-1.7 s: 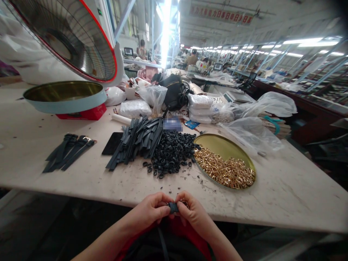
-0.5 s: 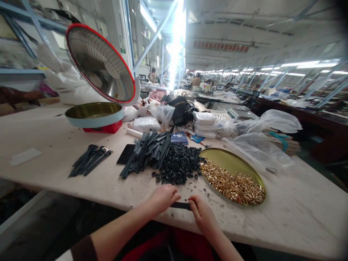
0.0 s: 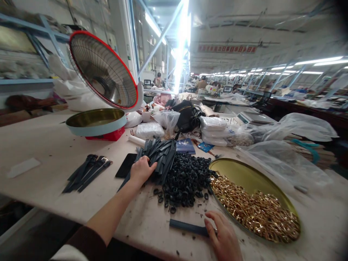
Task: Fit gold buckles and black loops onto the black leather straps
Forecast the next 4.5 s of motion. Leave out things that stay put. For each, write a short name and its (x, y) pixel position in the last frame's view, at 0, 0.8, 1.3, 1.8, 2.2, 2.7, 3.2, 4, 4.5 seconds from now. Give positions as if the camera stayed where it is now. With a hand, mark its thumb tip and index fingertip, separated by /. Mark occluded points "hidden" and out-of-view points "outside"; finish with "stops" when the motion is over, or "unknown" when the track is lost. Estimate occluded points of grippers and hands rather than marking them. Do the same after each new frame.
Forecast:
black leather strap: hidden (148, 174) (177, 250) (171, 228) (176, 194) (186, 226) (192, 219) (195, 218) (192, 223)
small black loop: hidden hidden hidden hidden (187, 200) (194, 220) hidden hidden hidden
left hand: (156, 163)/(150, 162) (151, 173)/(150, 171) (182, 223)/(179, 232) (175, 203)/(177, 208) (175, 197)/(177, 204) (184, 229)/(182, 243) (191, 222)/(192, 227) (195, 220)/(193, 232) (193, 226)/(193, 236)
right hand: (205, 221)/(204, 216) (201, 233)/(197, 228) (182, 230)/(179, 242) (187, 196)/(185, 196) (187, 199)/(189, 200) (196, 222)/(194, 215) (197, 225)/(197, 209) (222, 194)/(221, 195) (214, 195)/(212, 191)

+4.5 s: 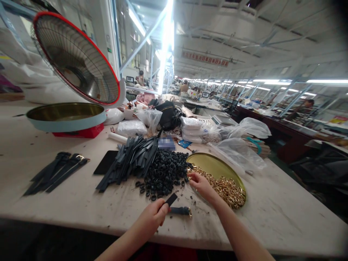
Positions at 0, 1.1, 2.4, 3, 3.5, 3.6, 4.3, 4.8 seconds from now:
black leather strap: (169, 202) (161, 200) (163, 212) (164, 196) (164, 208) (164, 212) (164, 204) (162, 202)
gold buckle: (189, 177) (167, 199) (166, 211) hidden hidden hidden (171, 207) (172, 205)
small black loop: hidden hidden hidden (184, 183) (173, 203) (172, 210) (169, 208) (169, 208)
left hand: (170, 203)/(169, 212) (165, 207)/(167, 210) (167, 217)/(166, 215) (167, 198)/(167, 204) (169, 208)/(168, 216) (169, 213)/(168, 222) (167, 209)/(165, 204) (166, 210)/(165, 208)
right hand: (188, 181)/(187, 178) (167, 201)/(167, 201) (173, 209)/(169, 219) (183, 185)/(182, 186) (176, 202)/(170, 200) (176, 207)/(169, 203) (179, 202)/(171, 211) (171, 207)/(172, 211)

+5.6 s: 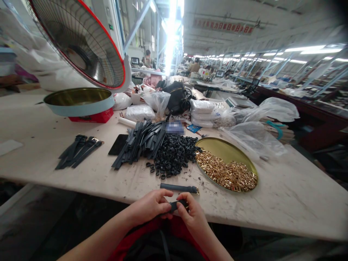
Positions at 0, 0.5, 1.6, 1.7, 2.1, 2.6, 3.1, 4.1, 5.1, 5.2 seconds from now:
black leather strap: (173, 206) (176, 204) (173, 179) (179, 179) stops
black leather strap: hidden hidden hidden hidden (146, 152) (156, 205) (159, 190) (154, 175) (164, 194) (164, 193)
small black loop: hidden hidden hidden hidden hidden hidden hidden (169, 209) (189, 175) (187, 177)
left hand: (172, 207)/(176, 197) (173, 213)/(178, 205) (158, 154)/(157, 154) (147, 144)/(145, 142) (137, 156)/(135, 159) (167, 193)/(169, 194) (170, 175)/(169, 177) (147, 159)/(148, 156) (180, 181)/(183, 185) (179, 181)/(182, 185)
right hand: (179, 205)/(177, 203) (181, 208)/(177, 206) (185, 180)/(183, 183) (185, 180)/(183, 183) (187, 177)/(185, 172) (179, 173)/(176, 177) (186, 165)/(185, 166) (169, 208)/(166, 207) (189, 173)/(190, 175) (189, 174)/(191, 177)

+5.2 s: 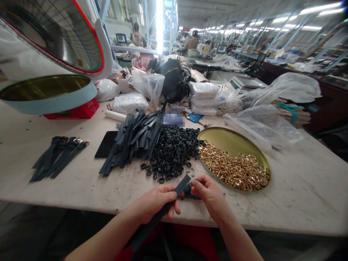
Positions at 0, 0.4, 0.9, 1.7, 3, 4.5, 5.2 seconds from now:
black leather strap: (162, 212) (178, 194) (178, 201) (183, 211) (176, 219) (173, 189) (170, 207)
small black loop: (190, 183) (191, 184) (193, 191) (197, 207) (187, 216) hidden hidden
left hand: (180, 194)/(185, 196) (178, 200)/(183, 203) (177, 205)/(177, 218) (179, 215)/(180, 224) (170, 223)/(168, 236) (182, 196)/(181, 195) (174, 210)/(176, 211)
right hand: (192, 181)/(195, 183) (193, 181)/(194, 187) (197, 190)/(196, 190) (203, 203)/(195, 200) (187, 221)/(187, 221) (187, 189)/(189, 196) (187, 198)/(186, 199)

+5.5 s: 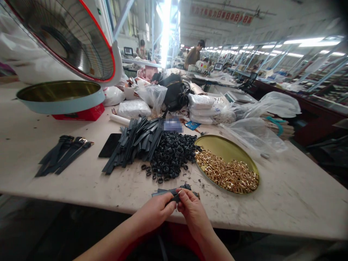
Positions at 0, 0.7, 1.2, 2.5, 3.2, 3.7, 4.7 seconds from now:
black leather strap: (173, 199) (170, 201) (171, 209) (165, 183) (171, 209) (174, 201) (166, 206)
gold buckle: (179, 194) (174, 198) (172, 208) hidden hidden hidden (179, 203)
small black loop: hidden hidden hidden (185, 167) (181, 207) (181, 199) (177, 210)
left hand: (176, 201)/(177, 208) (176, 202)/(176, 210) (174, 213)/(171, 223) (169, 182)/(168, 189) (178, 213)/(176, 221) (179, 202)/(178, 211) (174, 206)/(172, 203)
right hand: (180, 191)/(177, 192) (179, 195)/(177, 200) (178, 211)/(178, 214) (185, 170)/(187, 170) (184, 203)/(181, 202) (185, 195)/(178, 201) (179, 211)/(174, 207)

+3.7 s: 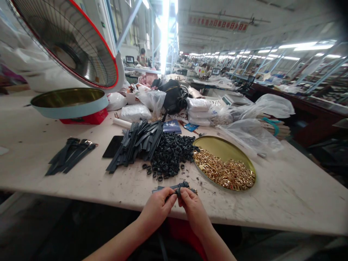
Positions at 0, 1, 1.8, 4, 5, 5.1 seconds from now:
black leather strap: (172, 194) (164, 198) (171, 204) hidden hidden hidden
black leather strap: hidden hidden hidden (102, 145) (170, 199) (160, 199)
gold buckle: hidden (176, 195) (183, 198) hidden hidden hidden
small black loop: (178, 192) (174, 201) (174, 204) hidden hidden hidden
left hand: (176, 194)/(175, 203) (171, 199)/(170, 196) (174, 207)/(178, 205) (104, 154)/(104, 159) (174, 201)/(176, 199) (175, 188)/(177, 189)
right hand: (182, 188)/(176, 195) (175, 201)/(172, 199) (177, 197)/(177, 200) (178, 191)/(180, 185) (187, 175)/(187, 183) (183, 174)/(181, 181)

